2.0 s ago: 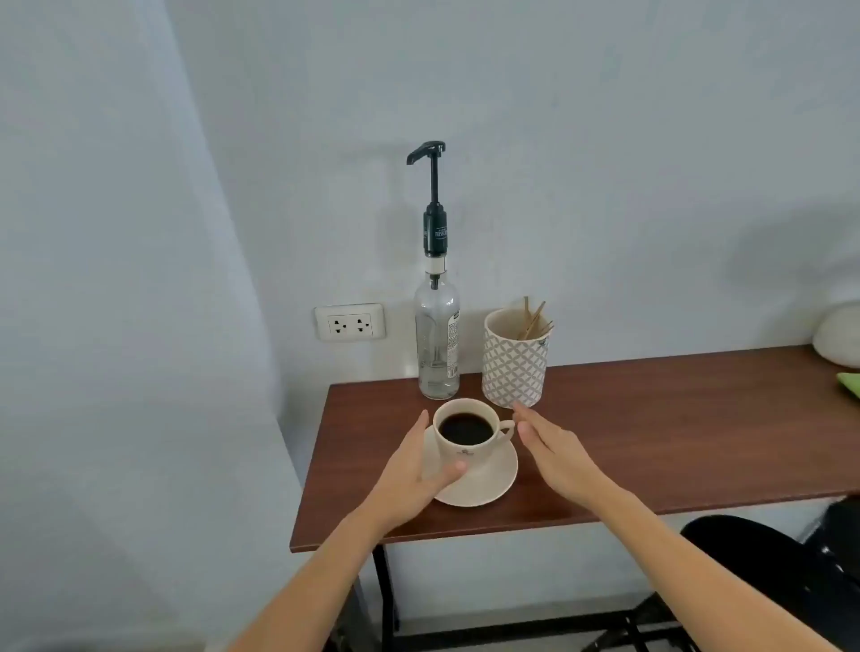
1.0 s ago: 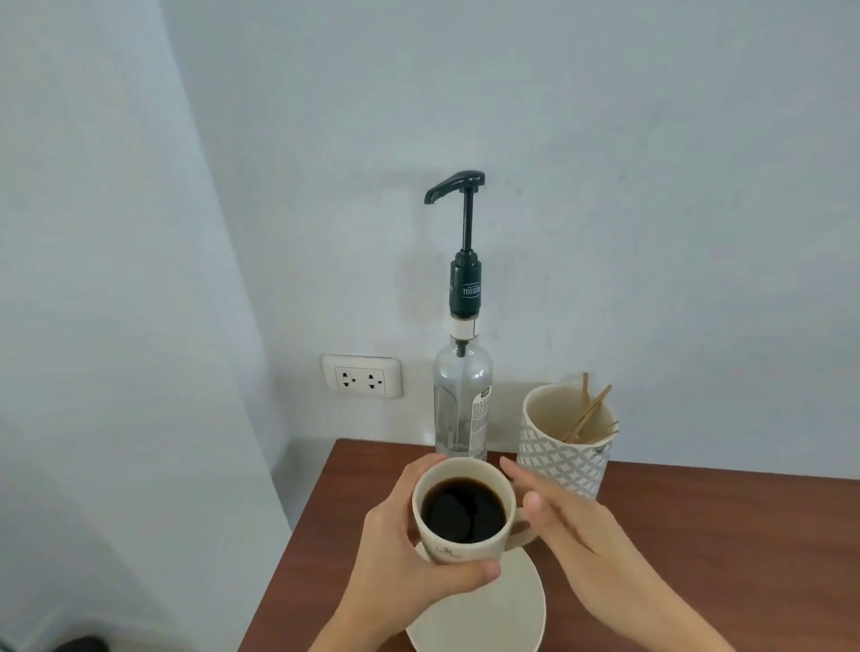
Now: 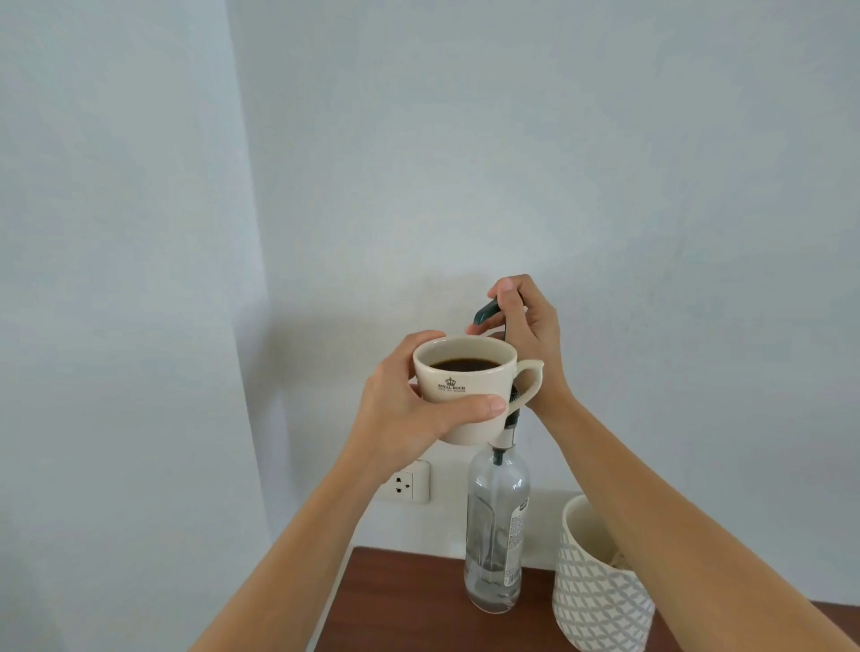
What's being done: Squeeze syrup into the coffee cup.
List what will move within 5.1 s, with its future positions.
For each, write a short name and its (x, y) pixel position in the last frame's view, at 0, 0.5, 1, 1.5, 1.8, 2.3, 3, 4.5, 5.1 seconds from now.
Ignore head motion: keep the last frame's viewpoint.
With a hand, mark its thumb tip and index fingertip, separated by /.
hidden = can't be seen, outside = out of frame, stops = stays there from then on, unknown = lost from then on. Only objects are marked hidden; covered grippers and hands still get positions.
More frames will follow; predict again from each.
right hand: (503, 283)/(490, 308) (509, 289)/(494, 310) (514, 290)/(497, 312) (515, 292)/(498, 312) (514, 295)/(499, 315) (514, 298)/(498, 317) (517, 291)/(500, 312) (516, 301)/(500, 317) (517, 306)/(501, 319)

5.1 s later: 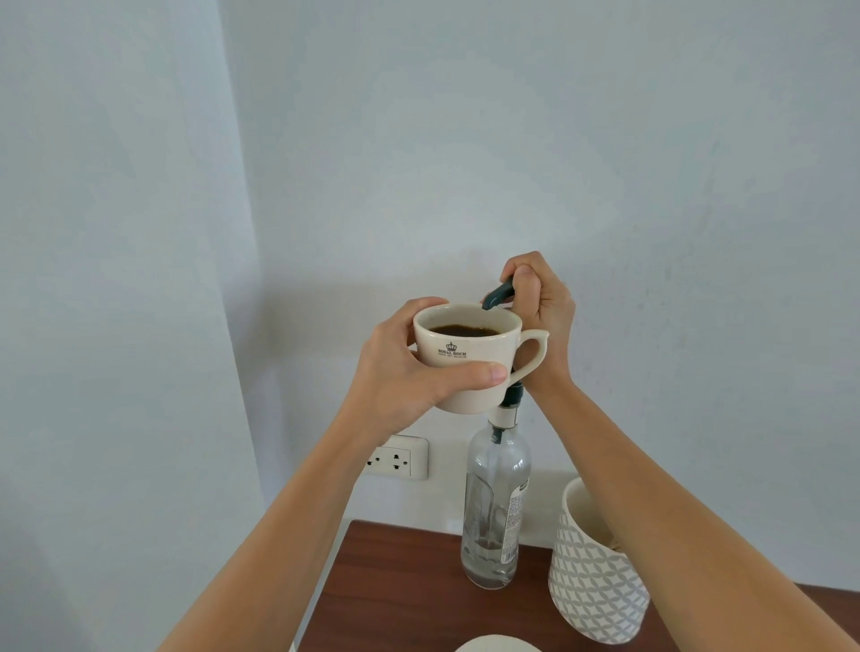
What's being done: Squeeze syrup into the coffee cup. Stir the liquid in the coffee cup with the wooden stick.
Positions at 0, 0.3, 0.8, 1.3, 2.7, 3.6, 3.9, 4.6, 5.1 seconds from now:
cream coffee cup: (468, 355) (470, 353) (470, 353) (468, 354) (495, 488) outside stops
wooden stir stick: hidden hidden hidden hidden hidden (650, 544) (650, 544) (681, 517) outside
left hand: (502, 376)/(463, 311) (502, 374)/(465, 312) (503, 372)/(465, 309) (503, 372)/(463, 309) (527, 549)/(487, 444) outside/(495, 632) outside/(494, 624) outside/(503, 636) outside/(509, 643)
right hand: (525, 278)/(506, 292) (527, 260)/(507, 282) (526, 266)/(507, 285) (523, 274)/(506, 290) (565, 470)/(522, 437) outside/(531, 646) (646, 615)/(641, 586) (727, 477)/(718, 473) (580, 617)/(578, 633)

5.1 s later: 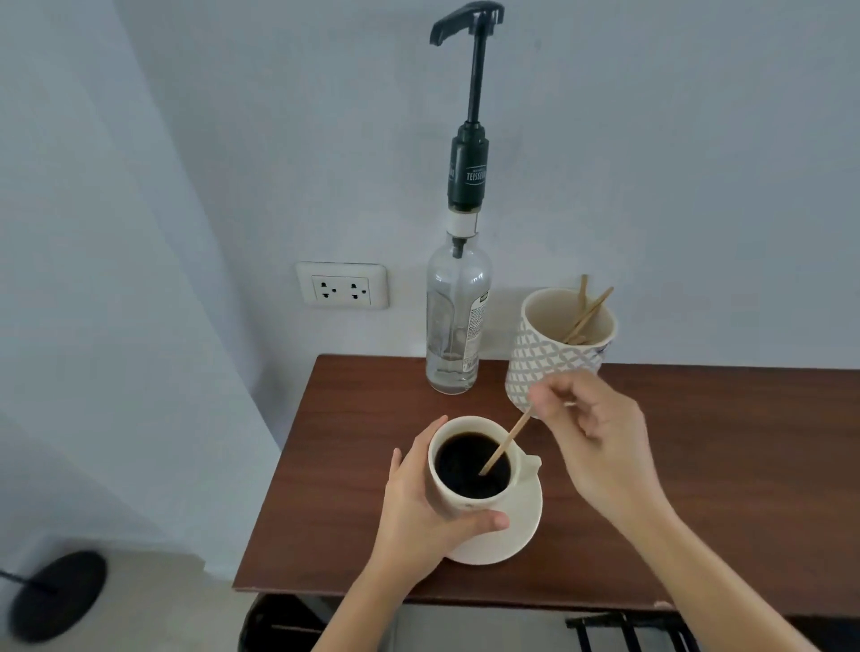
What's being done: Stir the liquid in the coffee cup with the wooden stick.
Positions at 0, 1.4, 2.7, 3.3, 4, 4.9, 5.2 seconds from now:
wooden stir stick: (517, 429) (537, 444) (511, 436) (545, 436) (540, 424) (512, 439) (533, 433)
right hand: (534, 390)/(530, 402) (517, 449)/(510, 459) (491, 442)/(486, 451) (524, 441)/(518, 454) (521, 429)/(518, 439) (493, 441)/(489, 455) (515, 434)/(515, 450)

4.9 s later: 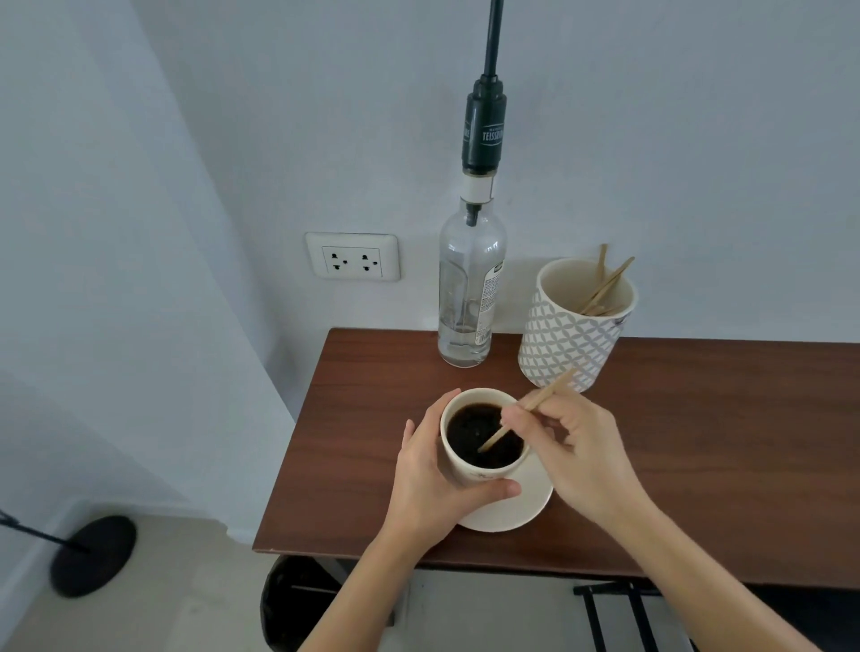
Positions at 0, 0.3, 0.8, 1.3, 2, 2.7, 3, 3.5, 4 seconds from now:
wooden stir stick: (527, 410) (548, 404) (523, 409) (526, 386) (514, 400) (554, 408) (539, 383) (558, 400) (543, 417)
right hand: (507, 412)/(503, 426) (529, 405)/(529, 421) (503, 411)/(501, 422) (507, 389)/(508, 400) (495, 402)/(493, 414) (534, 408)/(533, 425) (518, 387)/(519, 399) (538, 398)/(536, 415) (525, 416)/(518, 429)

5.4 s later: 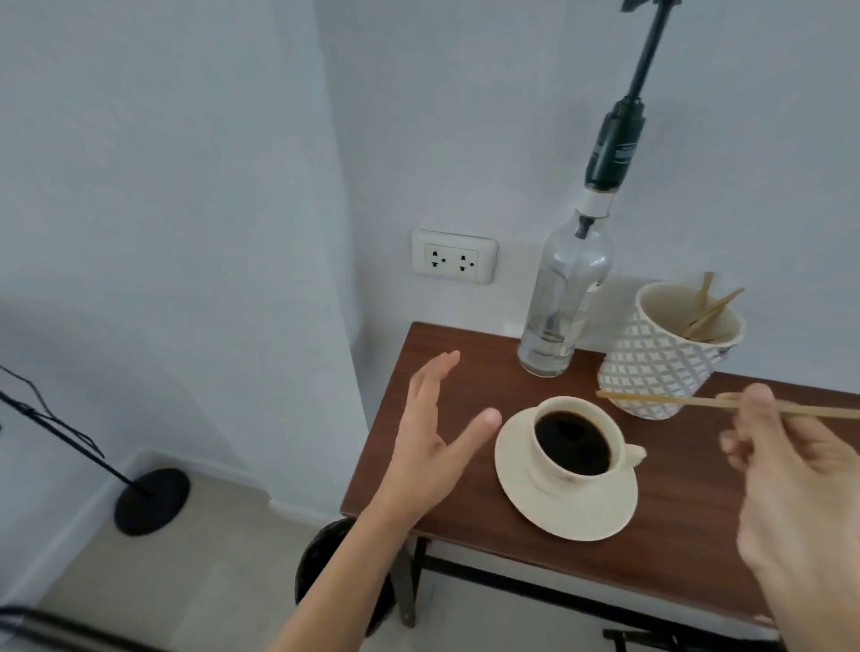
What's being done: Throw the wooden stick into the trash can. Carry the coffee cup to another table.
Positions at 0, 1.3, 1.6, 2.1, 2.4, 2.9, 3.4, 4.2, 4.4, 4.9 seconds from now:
cream coffee cup: (575, 448) (575, 448) (575, 448) (575, 448) (575, 448) (562, 478) (564, 517) (510, 590) outside outside
cream saucer: (564, 475) (564, 475) (564, 475) (564, 475) (564, 475) (553, 509) (552, 542) (509, 619) outside outside
wooden stir stick: (732, 403) (284, 549) (284, 549) hidden hidden hidden hidden hidden hidden hidden
left hand: (502, 410)/(462, 348) (269, 393)/(273, 356) (251, 380)/(255, 344) (390, 423)/(410, 374) (518, 478)/(505, 422) (527, 515)/(516, 442) (518, 554)/(510, 483) outside/(446, 578) outside unknown
right hand: (777, 375)/(736, 406) (309, 495)/(316, 496) (282, 434)/(294, 426) (470, 477)/(471, 463) (610, 514)/(628, 498) (587, 553)/(613, 529) (579, 600)/(612, 556) outside/(567, 605) outside/(517, 650) unknown

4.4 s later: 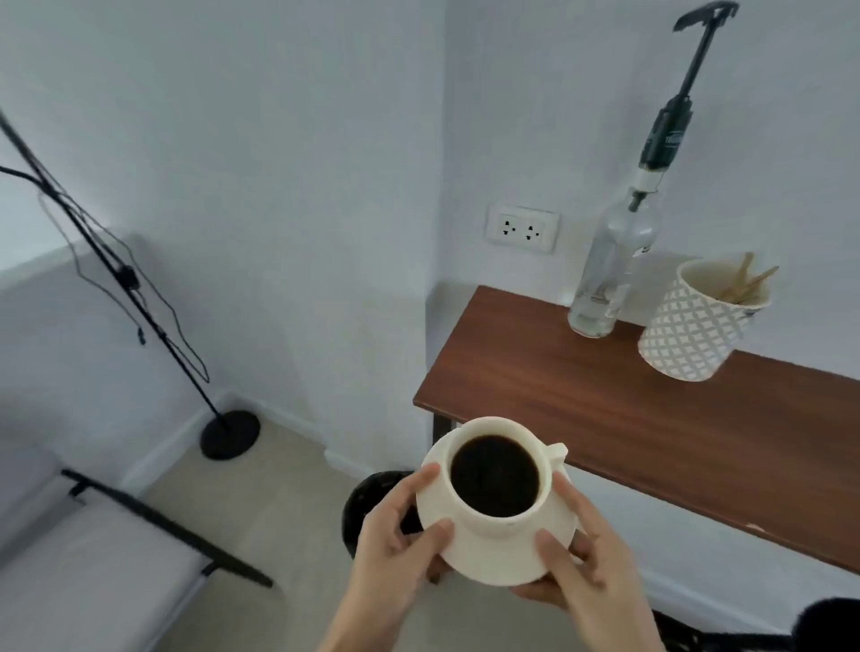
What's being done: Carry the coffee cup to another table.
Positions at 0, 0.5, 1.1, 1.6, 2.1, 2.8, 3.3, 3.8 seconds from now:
cream coffee cup: (494, 480) outside hidden hidden hidden outside outside outside
cream saucer: (494, 511) outside hidden hidden hidden outside outside outside
left hand: (454, 530)/(445, 475) outside unknown
right hand: (532, 544)/(543, 482) outside unknown

